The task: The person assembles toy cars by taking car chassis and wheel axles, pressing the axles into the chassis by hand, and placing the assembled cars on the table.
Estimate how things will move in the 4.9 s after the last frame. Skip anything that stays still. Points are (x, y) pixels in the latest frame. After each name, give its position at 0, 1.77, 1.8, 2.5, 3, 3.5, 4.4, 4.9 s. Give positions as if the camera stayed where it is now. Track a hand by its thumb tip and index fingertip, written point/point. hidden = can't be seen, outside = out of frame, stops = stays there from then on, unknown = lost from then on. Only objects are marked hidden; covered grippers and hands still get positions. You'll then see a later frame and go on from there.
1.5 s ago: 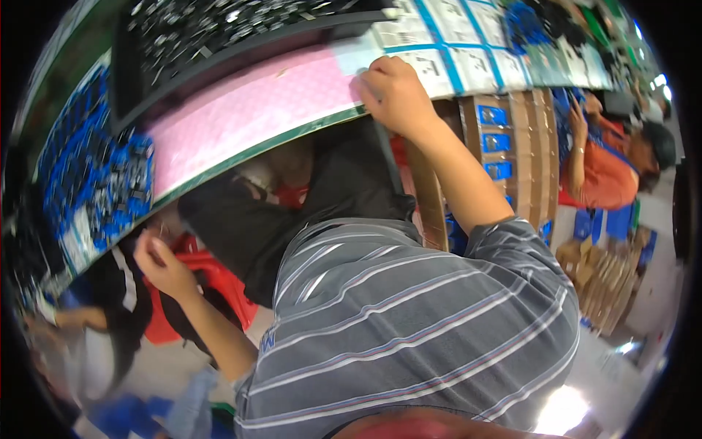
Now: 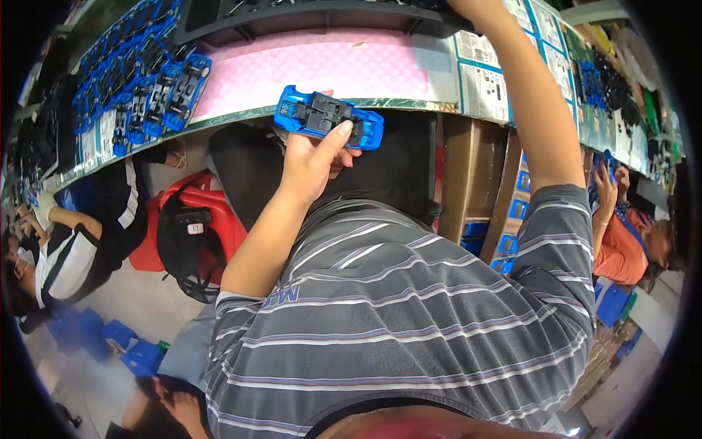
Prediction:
blue toy car chassis: (328, 119) (332, 130) (329, 130) (300, 135) (300, 134) (294, 134) (303, 133) (167, 179)
axle with black wheels: hidden outside outside (330, 137) (332, 135) (325, 136) hidden hidden
axle with black wheels: hidden hidden hidden hidden hidden (420, 20) (294, 141) hidden
left hand: (344, 124)/(331, 97) (351, 134)/(347, 120) (348, 133)/(343, 120) (312, 136)/(308, 118) (308, 136)/(306, 110) (308, 131)/(310, 121) (344, 158)/(331, 128) (167, 180)/(162, 163)
right hand: outside outside outside (337, 159)/(336, 115) outside (422, 25)/(424, 22) (296, 160)/(294, 113) (382, 53)/(390, 48)

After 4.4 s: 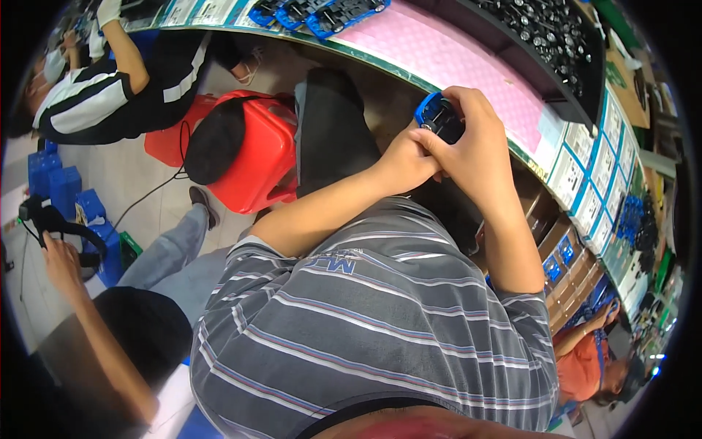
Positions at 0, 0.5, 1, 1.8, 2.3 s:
blue toy car chassis: (441, 116) (285, 68) (230, 4) (243, 2) (243, 2)
left hand: (451, 159)/(454, 127) (275, 72)/(276, 54) (222, 1)/(219, 3) (218, 21)/(215, 22) (236, 34)/(232, 35)
right hand: (426, 135)/(451, 96) (517, 97)/(524, 98) (515, 99)/(519, 96) (511, 99)/(517, 95) (508, 101)/(513, 97)

